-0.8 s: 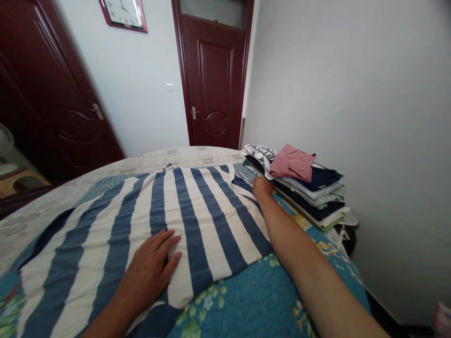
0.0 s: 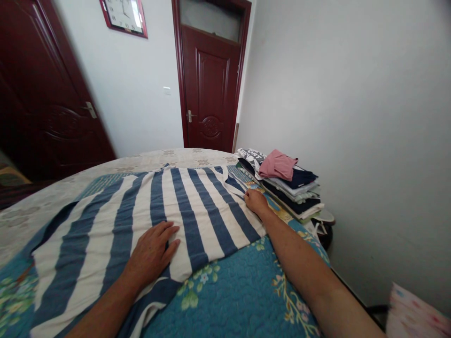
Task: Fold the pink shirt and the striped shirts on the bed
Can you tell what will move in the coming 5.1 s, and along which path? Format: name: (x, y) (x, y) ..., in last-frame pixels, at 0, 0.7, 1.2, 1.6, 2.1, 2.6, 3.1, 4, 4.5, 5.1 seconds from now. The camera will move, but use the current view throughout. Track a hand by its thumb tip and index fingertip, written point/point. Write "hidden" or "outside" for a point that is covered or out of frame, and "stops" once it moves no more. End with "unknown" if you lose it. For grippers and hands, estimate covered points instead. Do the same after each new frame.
left hand: (178, 240)/(178, 229) (178, 240)/(178, 229) (179, 239)/(179, 228) (179, 238)/(179, 228) (179, 238)/(179, 228) (183, 243)/(180, 227) (181, 246)/(180, 228) (181, 248)/(180, 229) (181, 248)/(181, 229) (184, 245)/(181, 227)
right hand: (247, 195)/(247, 196) (256, 194)/(254, 191) (259, 203)/(257, 201) (275, 218)/(272, 211) (286, 219)/(282, 218) (238, 215)/(236, 205) (222, 191)/(225, 184) (230, 184)/(230, 184) (230, 179)/(232, 176) (205, 206)/(212, 197)

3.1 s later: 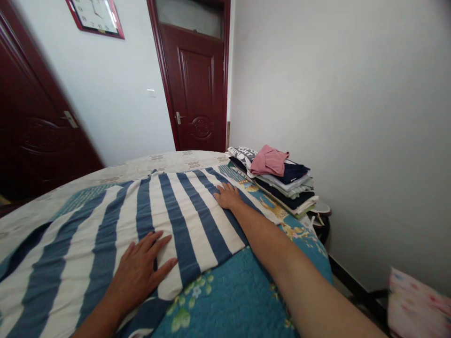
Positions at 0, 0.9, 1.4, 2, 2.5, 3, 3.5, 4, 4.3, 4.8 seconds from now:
blue and white striped shirt: (147, 222) (147, 222) (146, 224) (147, 232) (147, 232) (147, 232) (148, 249) (151, 244) stops
left hand: (172, 258)/(170, 238) (172, 260)/(171, 239) (173, 260)/(171, 239) (175, 257)/(172, 237) (165, 264)/(160, 240) outside/(122, 311) outside outside/(63, 314) outside/(75, 318) (65, 316)/(72, 304)
right hand: (214, 193)/(218, 186) (223, 185)/(223, 185) (223, 179)/(224, 176) (197, 211)/(204, 200) (218, 220)/(225, 206) (255, 214)/(263, 204) (256, 216)/(261, 210) (256, 217)/(256, 208) (208, 273)/(198, 260) (159, 272)/(157, 272)

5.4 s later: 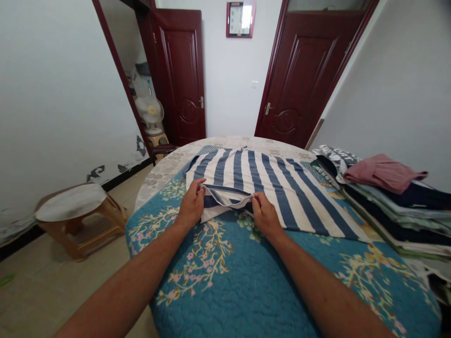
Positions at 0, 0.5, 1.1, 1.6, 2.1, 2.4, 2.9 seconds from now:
left hand: (204, 190)/(206, 182) (218, 203)/(218, 195) (239, 216)/(240, 209) (236, 212)/(235, 210) (236, 213)/(234, 210) (236, 214)/(235, 213) (232, 230)/(229, 236)
right hand: (253, 199)/(250, 200) (250, 202)/(246, 204) (244, 206)/(241, 205) (368, 243)/(355, 233) (374, 235)/(363, 227) (365, 235)/(354, 229) (386, 248)/(378, 242)

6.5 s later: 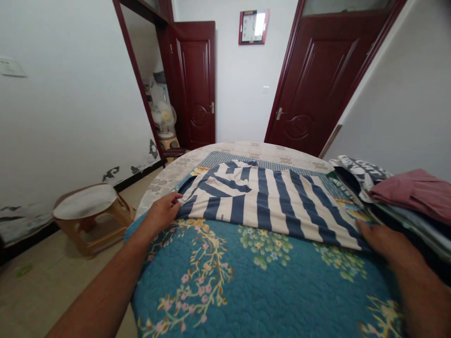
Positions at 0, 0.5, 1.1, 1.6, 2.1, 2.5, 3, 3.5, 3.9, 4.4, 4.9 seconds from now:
left hand: (180, 203)/(183, 198) (191, 189)/(192, 184) (212, 178)/(215, 171) (213, 177)/(215, 170) (213, 176)/(216, 170) (212, 175)/(215, 170) (215, 178)/(222, 172) (222, 186)/(228, 187) (218, 187)/(223, 186) (224, 196)/(224, 195) (242, 200)/(242, 190)

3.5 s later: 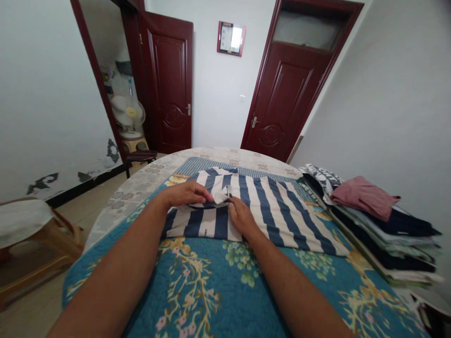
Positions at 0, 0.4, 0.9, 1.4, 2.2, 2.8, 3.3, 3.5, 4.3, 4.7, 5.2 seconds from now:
left hand: (206, 200)/(212, 200) (201, 200)/(206, 199) (207, 209)/(206, 208) (226, 212)/(225, 200) (227, 213)/(225, 200) (228, 211)/(223, 198) (228, 211)/(223, 198) (227, 211)/(223, 199) (228, 212)/(223, 199) (228, 213)/(225, 201) (214, 220)/(214, 203)
right hand: (229, 207)/(224, 200) (239, 200)/(241, 191) (240, 206)/(238, 207) (252, 215)/(252, 206) (302, 203)/(300, 204) (341, 233)/(337, 233) (339, 233)/(336, 235) (338, 230)/(333, 230) (339, 239)/(340, 241) (343, 242)/(342, 238) (324, 246)/(319, 239)

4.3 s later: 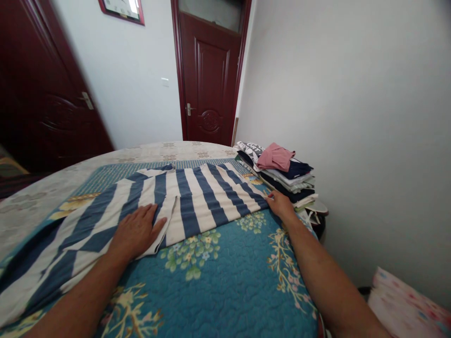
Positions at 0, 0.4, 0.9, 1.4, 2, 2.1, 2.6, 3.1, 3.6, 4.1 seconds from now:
blue and white striped shirt: (175, 203) (179, 206) (183, 206) (178, 209) (178, 205) (177, 206) (177, 211) (177, 226) stops
left hand: (165, 218)/(159, 205) (166, 220)/(160, 207) (145, 237)/(141, 216) (115, 269)/(112, 246) (73, 286)/(98, 263) (73, 284)/(95, 263) (47, 289)/(63, 275) (62, 302)/(83, 286) (170, 246)/(170, 224) (143, 221)/(148, 216)
right hand: (268, 199)/(269, 199) (271, 199)/(270, 196) (261, 207)/(258, 203) unknown

